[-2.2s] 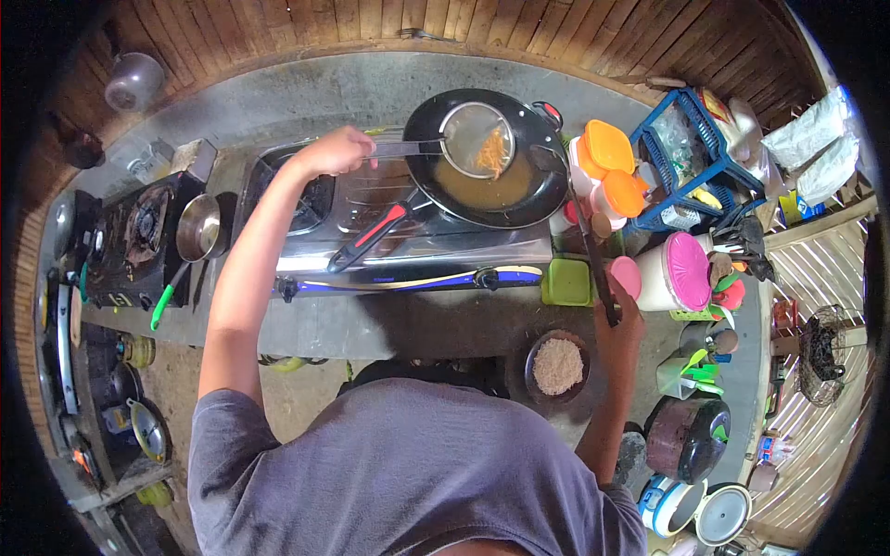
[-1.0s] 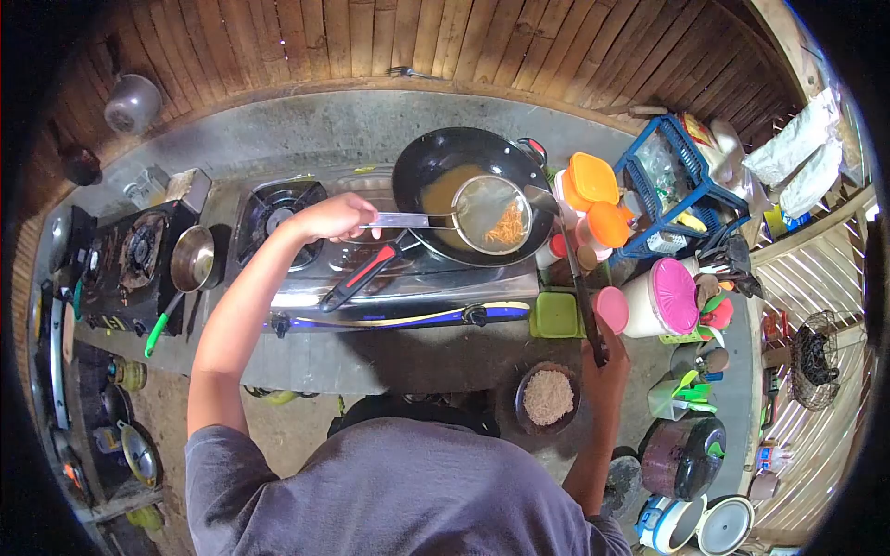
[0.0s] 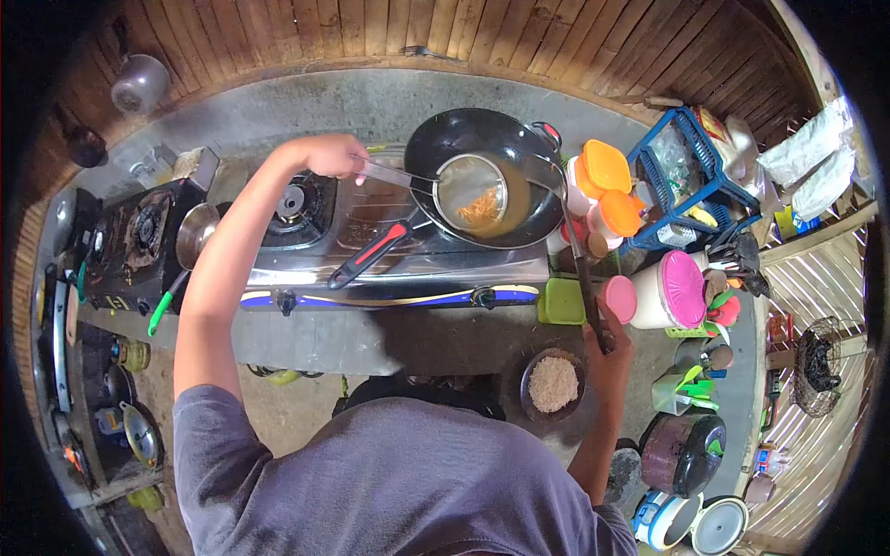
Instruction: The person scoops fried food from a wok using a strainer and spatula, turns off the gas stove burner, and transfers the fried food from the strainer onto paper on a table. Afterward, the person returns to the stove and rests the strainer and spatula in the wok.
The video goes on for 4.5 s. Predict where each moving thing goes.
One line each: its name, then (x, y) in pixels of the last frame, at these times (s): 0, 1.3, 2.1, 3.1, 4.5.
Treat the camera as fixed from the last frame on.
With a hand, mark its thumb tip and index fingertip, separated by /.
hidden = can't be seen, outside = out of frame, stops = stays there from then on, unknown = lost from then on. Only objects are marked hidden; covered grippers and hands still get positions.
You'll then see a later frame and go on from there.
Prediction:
metal mesh strainer: (464, 190) (454, 151) (475, 200) (477, 187) (469, 151)
wooden-handled metal spatula: (580, 261) (579, 259) (591, 241) (601, 242) (597, 254)
left hand: (367, 170)/(354, 182) (367, 161)/(363, 169) (382, 183)/(378, 197) (390, 176)/(384, 186) (393, 152)/(383, 156)
right hand: (588, 331)/(600, 302) (646, 314)/(629, 284) (638, 309)/(630, 271) (644, 314)/(642, 277) (635, 330)/(638, 293)

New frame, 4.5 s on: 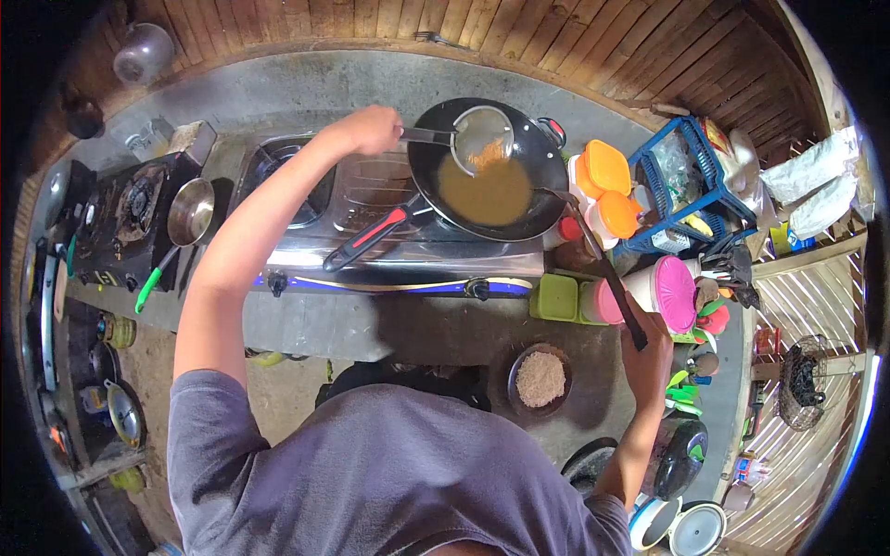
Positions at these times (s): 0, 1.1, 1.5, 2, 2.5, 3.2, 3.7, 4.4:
metal mesh strainer: (476, 140) (483, 141) (461, 132) (483, 159) (509, 148) (492, 144) (503, 142) (524, 138)
wooden-handled metal spatula: (598, 253) (596, 252) (587, 256) (592, 257) (614, 259) (531, 223) (485, 203) (494, 213)
left hand: (399, 135)/(387, 139) (380, 146)/(375, 165) (386, 135)/(379, 148) (419, 137)/(412, 149) (423, 160)/(422, 174) (472, 251)/(482, 258) (491, 253)/(500, 258) (487, 274)/(483, 313)
right hand: (630, 330)/(635, 295) (626, 325)/(632, 290) (619, 324)/(623, 291) (621, 333)/(626, 300) (628, 328)/(638, 297) (547, 279)/(544, 257) (506, 257)/(501, 247) (540, 245)/(524, 251)

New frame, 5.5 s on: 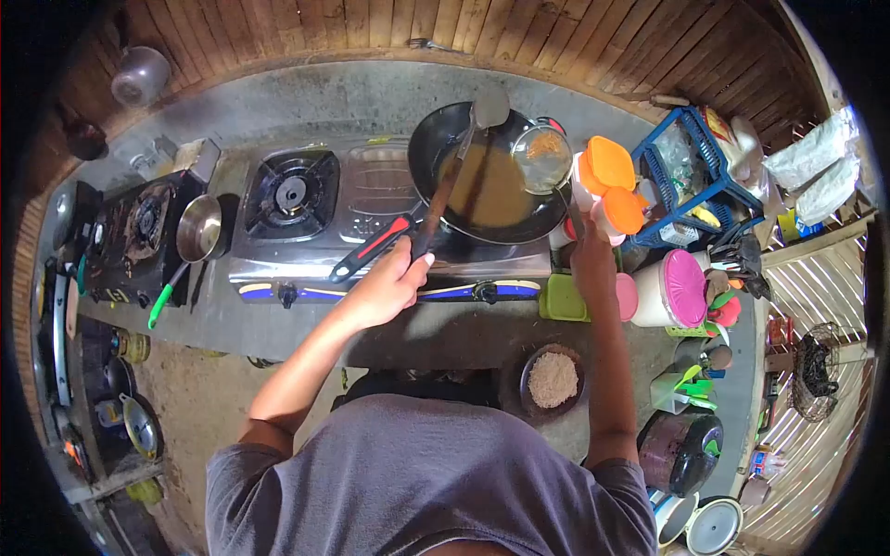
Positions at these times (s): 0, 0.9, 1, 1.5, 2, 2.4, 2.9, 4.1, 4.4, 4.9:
metal mesh strainer: (545, 164) (495, 167) (521, 160) (535, 162) (469, 192) (500, 159) (535, 177) (540, 168) (543, 171) (498, 199)
wooden-handled metal spatula: (446, 188) (416, 162) (415, 159) (418, 176) (418, 175) (417, 172) (421, 185) (417, 181) (418, 183) (410, 184)
left hand: (432, 258)/(420, 258) (397, 248)/(384, 255) (397, 248)/(386, 256) (402, 253)/(390, 258) (397, 254)/(384, 257) (395, 252)/(381, 259) (397, 258)/(383, 260) (392, 260)/(381, 268) stops
right hand: (585, 246)/(589, 216) (568, 250)/(557, 231) (582, 245)/(573, 223) (577, 230)/(575, 207) (551, 259)/(536, 242) (577, 244)/(566, 230) (601, 247)/(595, 229) (625, 225)/(618, 213) (636, 207)/(625, 194) (599, 228)/(588, 218)

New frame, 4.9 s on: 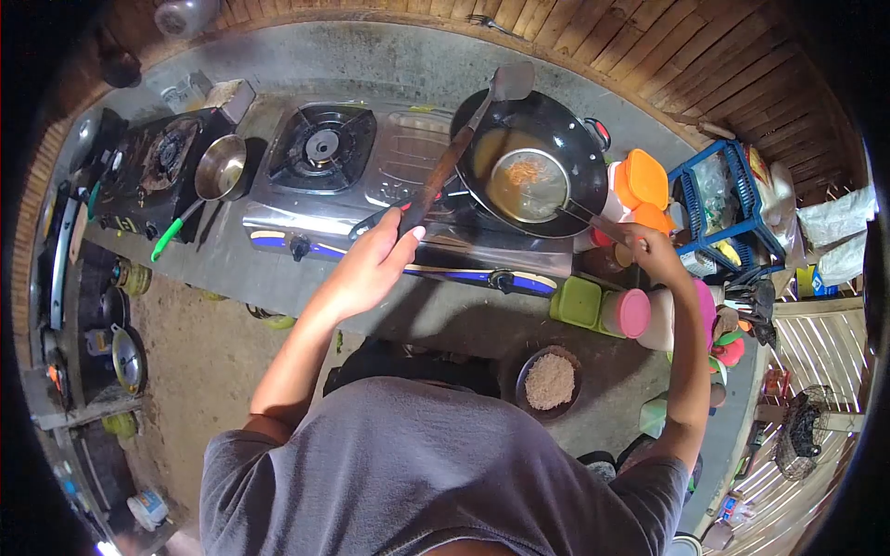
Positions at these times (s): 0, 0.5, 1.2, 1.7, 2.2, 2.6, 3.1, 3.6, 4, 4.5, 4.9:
metal mesh strainer: (534, 189) (538, 164) (559, 171) (512, 155) (566, 158) (561, 156) (503, 169) (584, 165) (578, 168) (512, 179) (555, 158)
right hand: (629, 239)/(620, 227) (629, 239)/(614, 224) (646, 204)/(629, 199) (601, 207)/(590, 204) (644, 217)/(638, 203) (619, 230)/(615, 214) (587, 246)/(580, 232) (666, 234)/(662, 228) (654, 226)/(654, 223) (612, 238)/(604, 244) (643, 234)/(639, 236)

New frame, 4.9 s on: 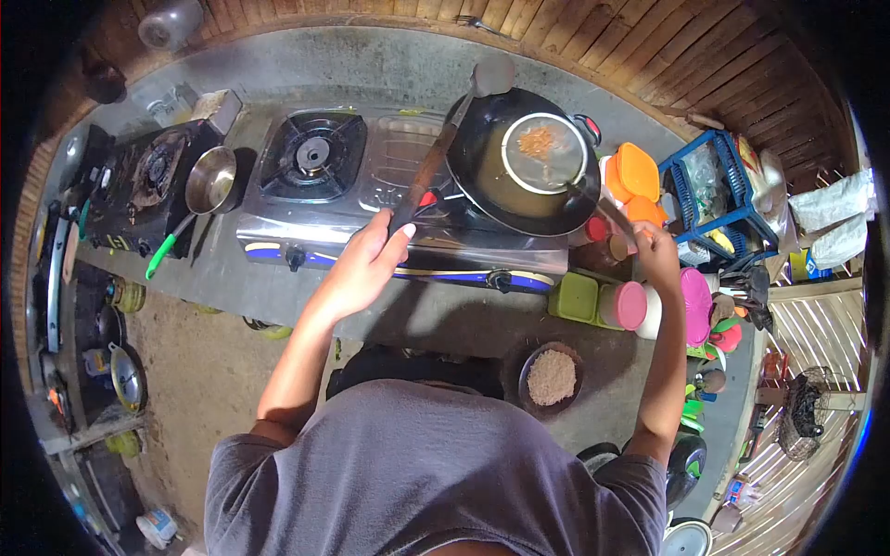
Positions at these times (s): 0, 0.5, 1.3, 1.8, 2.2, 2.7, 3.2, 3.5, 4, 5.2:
metal mesh strainer: (548, 157) (574, 167) (530, 159) (567, 151) (517, 154) (509, 145) (525, 156) (539, 152) (548, 157) (573, 128)
wooden-handled metal spatula: (439, 147) (447, 158) (439, 145) (451, 153) (437, 153) (443, 149) (451, 147) (448, 148) (439, 149) (451, 163)
right hand: (638, 228)/(634, 231) (666, 203)/(666, 201) (626, 224)/(620, 223) (637, 197)/(639, 199) (597, 210)/(592, 206) (585, 243)/(576, 237) (573, 262)/(571, 248) (579, 268)/(576, 251) (587, 266)/(584, 248) (596, 259)/(591, 242)

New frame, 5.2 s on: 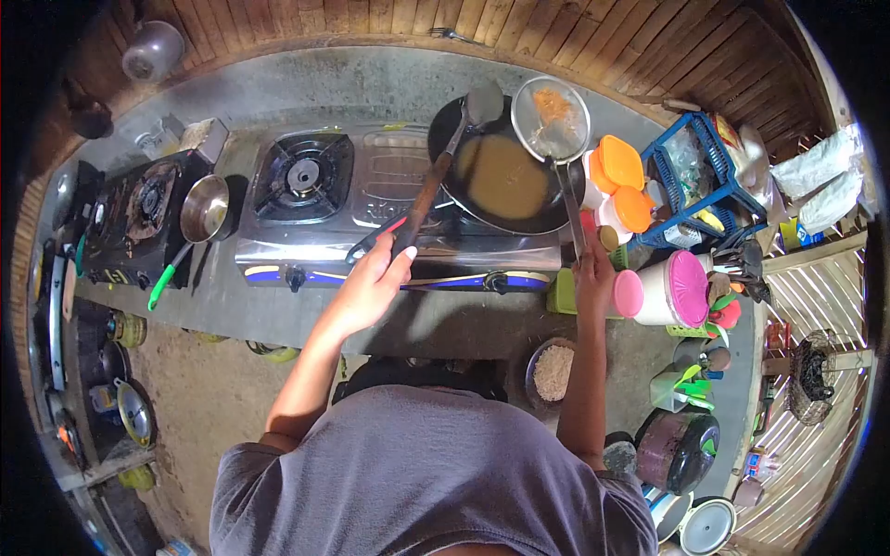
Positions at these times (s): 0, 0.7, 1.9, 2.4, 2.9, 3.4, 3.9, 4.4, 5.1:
metal mesh strainer: (552, 126) (558, 135) (534, 143) (531, 143) (526, 137) stops
wooden-handled metal spatula: (438, 172) (449, 186) (458, 202) (477, 204) (497, 200) (503, 206) stops
left hand: (411, 253)/(407, 255) (423, 264)/(405, 269) (431, 273)/(410, 267) (441, 268)/(425, 247) (476, 285)/(462, 258) (490, 289)/(478, 260) (495, 294)/(485, 262) (498, 295)/(488, 260) (492, 291)/(485, 261)
right hand: (587, 251)/(581, 235) (586, 254)/(585, 233) (568, 256)/(568, 234) (549, 248)/(553, 225) (530, 214)/(531, 193) (510, 197)/(506, 177) (514, 210)/(508, 191) (493, 225)/(520, 201) (495, 241)/(531, 203)

